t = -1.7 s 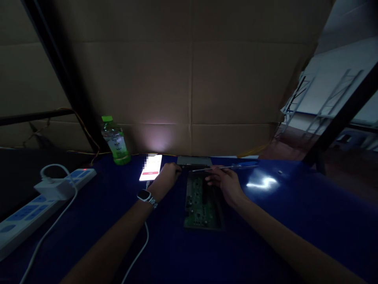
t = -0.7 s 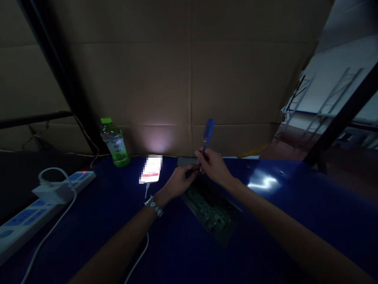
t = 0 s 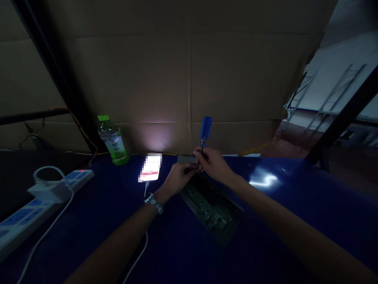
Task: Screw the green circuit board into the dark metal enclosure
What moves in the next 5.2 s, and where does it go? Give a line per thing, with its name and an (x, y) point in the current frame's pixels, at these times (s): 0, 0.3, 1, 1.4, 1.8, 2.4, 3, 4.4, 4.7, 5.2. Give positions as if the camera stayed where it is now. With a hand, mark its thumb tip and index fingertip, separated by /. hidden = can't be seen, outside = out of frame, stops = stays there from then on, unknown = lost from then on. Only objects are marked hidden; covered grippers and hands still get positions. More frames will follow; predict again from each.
green circuit board: (211, 206) (211, 206) (212, 207) (212, 207) (210, 203) (210, 201) (210, 197) (210, 201) stops
dark metal enclosure tray: (213, 207) (212, 208) (213, 209) (213, 208) (211, 204) (211, 202) (211, 199) (211, 203) stops
left hand: (199, 171)/(203, 169) (198, 171)/(203, 169) (199, 171)/(201, 171) (190, 177)/(194, 181) (189, 175)/(194, 178) (193, 175)/(198, 175) (196, 171)/(196, 170) (201, 167)/(203, 170) (201, 167)/(199, 169) (199, 168)/(200, 168)
right hand: (195, 153)/(193, 159) (195, 153)/(194, 159) (198, 147)/(200, 151) (198, 147)/(203, 150) (200, 145)/(205, 150) (200, 144)/(201, 148) (192, 154)/(196, 158) (199, 152)/(194, 153) (196, 152)/(199, 156) (195, 153)/(197, 157)

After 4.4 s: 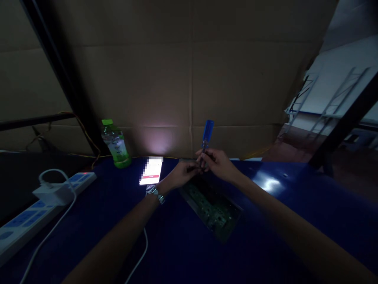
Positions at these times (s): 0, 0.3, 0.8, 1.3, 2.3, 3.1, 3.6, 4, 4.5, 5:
blue-handled screwdriver: (206, 144) (202, 144) (202, 145) (202, 144) (213, 145) (231, 159) (229, 161) (227, 162) (225, 163) (224, 163)
left hand: (202, 171)/(204, 174) (202, 170)/(200, 173) (200, 171)/(202, 172) (200, 172)/(200, 173) (188, 180)/(195, 182) (198, 186)/(198, 186) (192, 182)/(197, 182) (196, 181)/(198, 180) (191, 173)/(193, 172) (183, 177)/(185, 178)
right hand: (200, 156)/(195, 157) (198, 156)/(200, 160) (196, 157)/(198, 160) (198, 157)/(199, 160) (207, 151)/(207, 156) (223, 160)/(224, 162) (221, 161)/(223, 163) (220, 162)/(222, 164) (218, 162)/(222, 164) (216, 164)/(221, 165)

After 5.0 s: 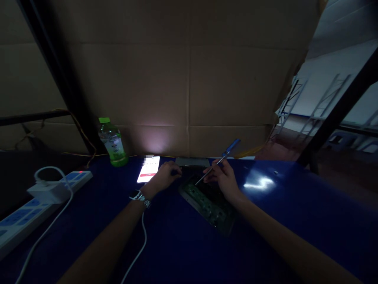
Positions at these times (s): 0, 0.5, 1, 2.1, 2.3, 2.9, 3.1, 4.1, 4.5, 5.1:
blue-handled screwdriver: (219, 161) (219, 161) (219, 161) (212, 175) (212, 175) (210, 170) stops
green circuit board: (208, 202) (208, 202) (208, 202) (205, 206) (205, 205) (199, 203) (199, 203) (199, 200) (198, 198) (202, 171)
dark metal enclosure tray: (209, 204) (209, 204) (209, 204) (207, 209) (206, 208) (202, 213) (203, 212) (206, 206) stops
left hand: (180, 175)/(182, 176) (176, 180)/(180, 174) (175, 176)/(181, 176) (190, 178)/(194, 181) (189, 178)/(194, 180) (187, 176)/(191, 178) (186, 176)/(191, 179) (193, 171)/(193, 174) (194, 168)/(194, 166) (202, 188)/(205, 161)
right hand: (211, 162)/(216, 163) (211, 163)/(215, 163) (210, 163)/(214, 163) (211, 180)/(213, 182) (209, 180)/(213, 180) (199, 194)/(205, 196) (200, 194)/(204, 196) (199, 188)/(202, 190) (197, 185)/(201, 188) (204, 173)/(203, 173)

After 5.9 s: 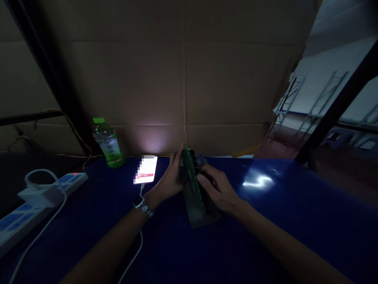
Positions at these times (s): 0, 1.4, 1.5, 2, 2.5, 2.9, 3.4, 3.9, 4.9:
green circuit board: (194, 180) (199, 180) (201, 182) (197, 174) (199, 174) (190, 176) (201, 171) (191, 176) (195, 177)
left hand: (190, 177)/(184, 144) (192, 168)/(188, 146) (195, 170)/(189, 148) (185, 157)/(190, 157) (194, 161)/(202, 163) (188, 159)/(200, 163) (185, 157)/(195, 160) unknown
right hand: (199, 175)/(197, 178) (200, 183)/(204, 178) (202, 187)/(204, 179) (207, 173)/(215, 168) (202, 176)/(204, 168) (200, 177)/(202, 165) (206, 166)/(211, 172) (196, 181)/(194, 176) (204, 183)/(195, 174)

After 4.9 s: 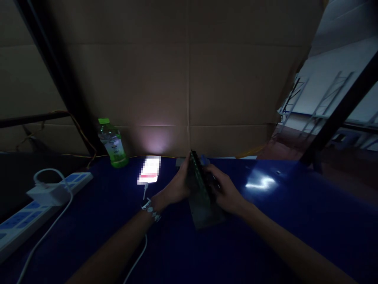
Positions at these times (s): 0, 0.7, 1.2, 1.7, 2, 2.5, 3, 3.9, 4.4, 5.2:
green circuit board: (199, 178) (199, 166) (199, 179) (213, 185) (205, 181) (200, 178) (192, 177) (195, 178) (203, 171) (193, 177)
left hand: (201, 190)/(195, 152) (186, 171)/(182, 136) (196, 171)/(195, 146) (201, 168)/(198, 157) (191, 159)/(193, 170) (195, 162)/(205, 171) (184, 154)/(200, 163) (188, 159)/(203, 165) unknown
right hand: (208, 184)/(199, 175) (210, 175)/(210, 179) (207, 180)/(210, 176) (209, 181)/(209, 173) (211, 173)/(219, 169) (206, 176)/(207, 173) (203, 176)/(205, 180) (202, 176)/(200, 179) (205, 175)/(203, 177) (207, 176)/(198, 172)

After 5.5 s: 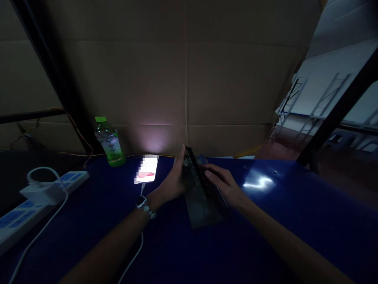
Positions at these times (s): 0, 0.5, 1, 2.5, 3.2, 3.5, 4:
green circuit board: (197, 175) (196, 170) (196, 177) (192, 181) (205, 177) (198, 179) (190, 186)
left hand: (195, 183)/(184, 145) (186, 171)/(178, 136) (191, 168)/(185, 138) (189, 160)/(199, 170) (187, 158)/(196, 160) (191, 159)/(200, 163) (182, 152)/(197, 156)
right hand: (206, 172)/(198, 171) (208, 171)/(215, 179) (207, 178)/(205, 173) (202, 176)/(201, 175) (207, 166)/(214, 175) (206, 168)/(202, 174) (198, 183)/(197, 178)

